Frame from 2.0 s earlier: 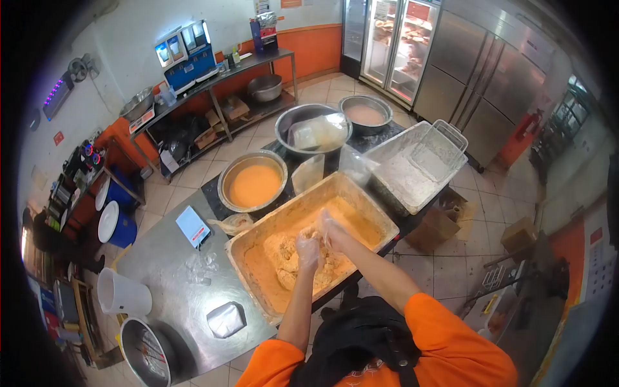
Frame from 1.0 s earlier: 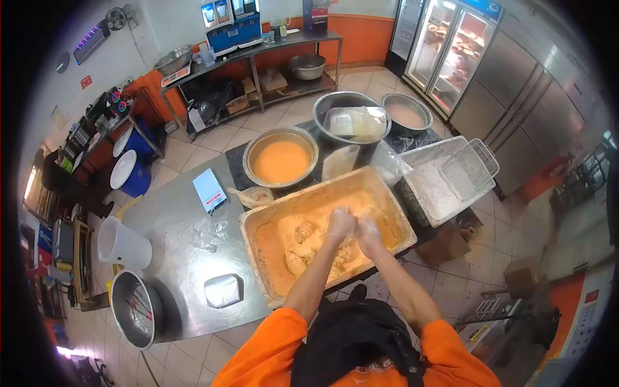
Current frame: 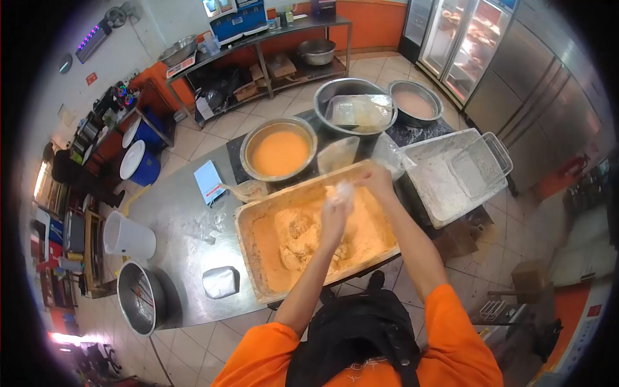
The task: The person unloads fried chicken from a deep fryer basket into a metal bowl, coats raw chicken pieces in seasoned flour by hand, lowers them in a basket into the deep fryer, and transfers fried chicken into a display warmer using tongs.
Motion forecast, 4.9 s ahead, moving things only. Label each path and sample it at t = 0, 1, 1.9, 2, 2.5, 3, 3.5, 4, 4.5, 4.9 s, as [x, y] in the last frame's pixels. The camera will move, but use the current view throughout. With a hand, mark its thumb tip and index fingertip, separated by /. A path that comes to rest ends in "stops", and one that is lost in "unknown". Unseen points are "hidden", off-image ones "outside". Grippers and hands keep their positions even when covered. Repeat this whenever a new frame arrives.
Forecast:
clear plastic bag of orange seasoning: [249, 191] [249, 191] [249, 191] [250, 191] [250, 162] [321, 79] hidden hidden hidden hidden
left hand: [341, 200]/[345, 190] [490, 211]/[484, 198] [228, 290]/[232, 287] [222, 312]/[226, 309] [312, 367]/[317, 366] [323, 356]/[325, 357] [331, 356]/[337, 354] [359, 370]/[361, 364] [354, 337]/[353, 333] [342, 366]/[341, 363]
right hand: [362, 179]/[364, 179] [487, 197]/[485, 193] [326, 186]/[324, 177] [256, 202]/[261, 189] [243, 131]/[250, 127] [312, 44]/[312, 39] [213, 188]/[201, 192] outside outside outside

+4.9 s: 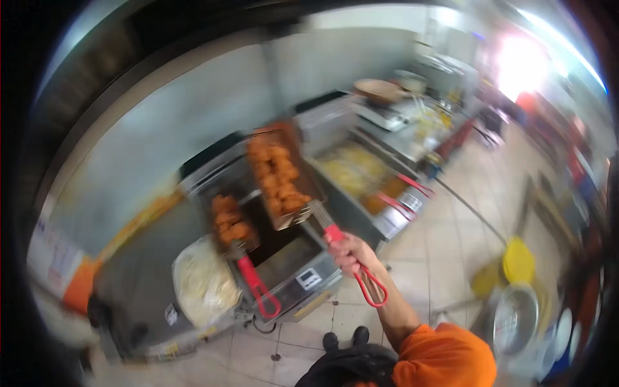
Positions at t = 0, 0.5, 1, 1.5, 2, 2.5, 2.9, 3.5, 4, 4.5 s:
wire fryer basket with red handle: [282, 180] [499, 243] [553, 308] [529, 319] [520, 326] [519, 332] [548, 291] [408, 161] [259, 190] [260, 198]
large steel bowl with red tongs inside: [513, 321] [513, 321] [510, 321] [513, 308] [509, 314] [509, 319] stops
left hand: [295, 362]/[296, 363] [340, 320]/[340, 319] [489, 332]/[485, 332] [495, 299]/[495, 294] [487, 309]/[488, 304] [482, 314]/[483, 307] [480, 320]/[478, 316] [371, 313]/[368, 314] [268, 373]/[268, 373] outside
right hand: [333, 242]/[333, 240] [469, 340]/[473, 333] [522, 364]/[524, 361] [482, 372]/[484, 369] [454, 370]/[462, 367] [452, 384]/[464, 379] [491, 371]/[497, 363] [488, 295]/[475, 282] [292, 216]/[281, 219] [299, 239]/[278, 251]

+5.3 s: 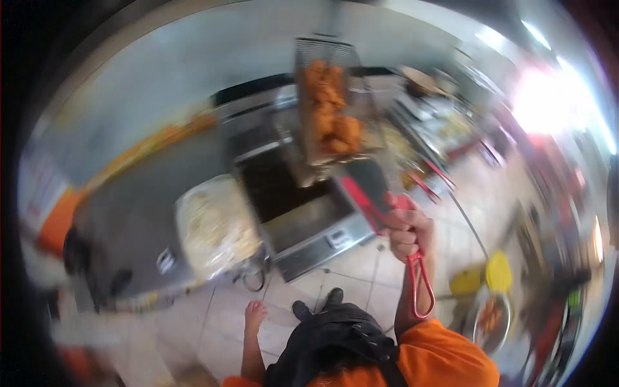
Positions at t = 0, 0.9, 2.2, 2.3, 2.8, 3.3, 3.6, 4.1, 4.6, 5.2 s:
wire fryer basket with red handle: [331, 104] [529, 306] [495, 340] [495, 341] [510, 340] [506, 334] [527, 328] [541, 229] [411, 120] [253, 147]
large steel bowl with red tongs inside: [489, 321] [489, 321] [512, 315] [516, 314] [524, 315] [529, 311] [533, 310] [521, 285] stops
left hand: [261, 303]/[261, 303] [460, 307]/[457, 305] [479, 305]/[472, 312] [480, 305]/[474, 311] [479, 308]/[472, 310] [478, 309]/[471, 310] [477, 309]/[471, 308] [437, 287]/[431, 288] [428, 248]/[430, 235] [297, 265]/[305, 262]
right hand: [404, 218]/[397, 199] [494, 351]/[497, 350] [442, 370]/[449, 369] [444, 370]/[450, 369] [451, 370]/[461, 368] [451, 366]/[460, 364] [468, 361]/[476, 358] [514, 313]/[514, 304] [474, 267]/[464, 253] [295, 211]/[284, 203]

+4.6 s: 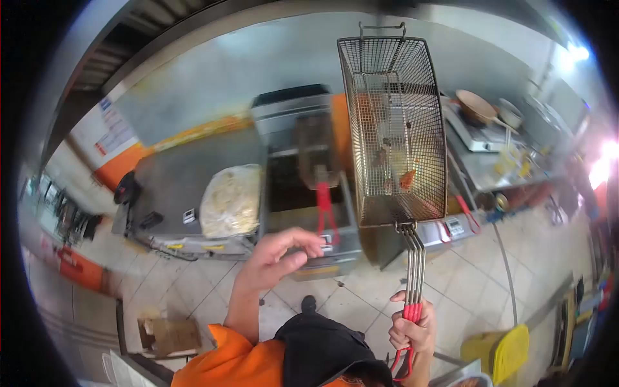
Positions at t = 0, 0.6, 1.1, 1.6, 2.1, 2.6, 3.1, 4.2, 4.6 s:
wire fryer basket with red handle: [393, 131] [265, 143] [281, 155] [276, 158] stops
left hand: [306, 256]/[321, 245] [241, 236]/[253, 239] [256, 230]/[271, 239] [282, 231]/[293, 235] [255, 237]/[269, 237] [233, 251]/[248, 253] [226, 264]/[238, 263] [276, 281]/[274, 288] [321, 282]/[317, 287]
right hand: [397, 321]/[394, 298] [249, 193]/[246, 186] [268, 198]/[265, 195] [281, 148]/[285, 147] [299, 184]/[296, 182] [296, 183]/[293, 183] [300, 188]/[296, 188] [424, 378]/[418, 383] outside

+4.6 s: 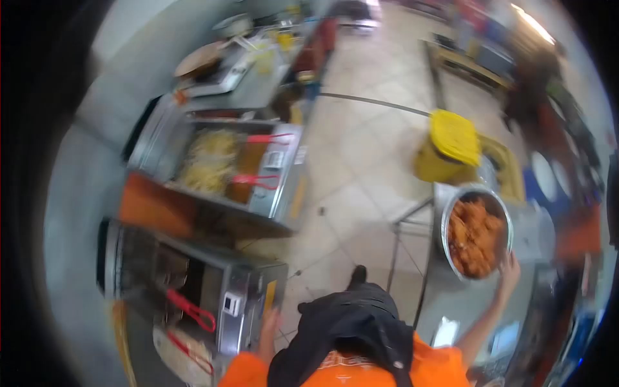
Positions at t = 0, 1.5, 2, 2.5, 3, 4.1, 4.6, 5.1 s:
left hand: [277, 308]/[281, 312] [376, 273]/[382, 275] [355, 321]/[364, 319] [289, 378]/[293, 375] [333, 372]/[341, 370] [293, 382]/[300, 379] [291, 381]/[297, 379] [288, 380]/[294, 378]
right hand: [506, 253]/[506, 248] [207, 183]/[205, 195] [206, 347]/[197, 342] [162, 348]/[167, 346] [198, 346]/[199, 341] [204, 349]/[202, 343] [201, 345]/[199, 340] [198, 345]/[198, 339]

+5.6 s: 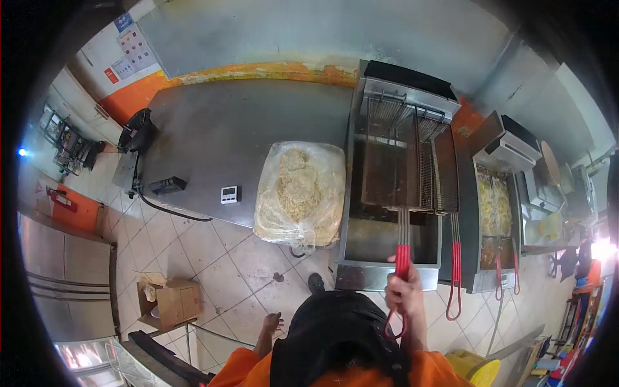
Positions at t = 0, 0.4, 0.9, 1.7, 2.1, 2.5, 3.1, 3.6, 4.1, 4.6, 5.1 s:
wire fryer basket with red handle: [391, 160] [401, 172] [441, 191] hidden hidden hidden hidden hidden hidden hidden hidden
left hand: [279, 312]/[280, 315] [283, 295]/[282, 299] [318, 274]/[312, 274] [420, 332]/[417, 327] [429, 377]/[427, 373] outside outside outside outside outside outside
right hand: [391, 280]/[394, 260] [414, 251]/[392, 248] [438, 339]/[421, 328] outside outside outside outside outside outside outside outside

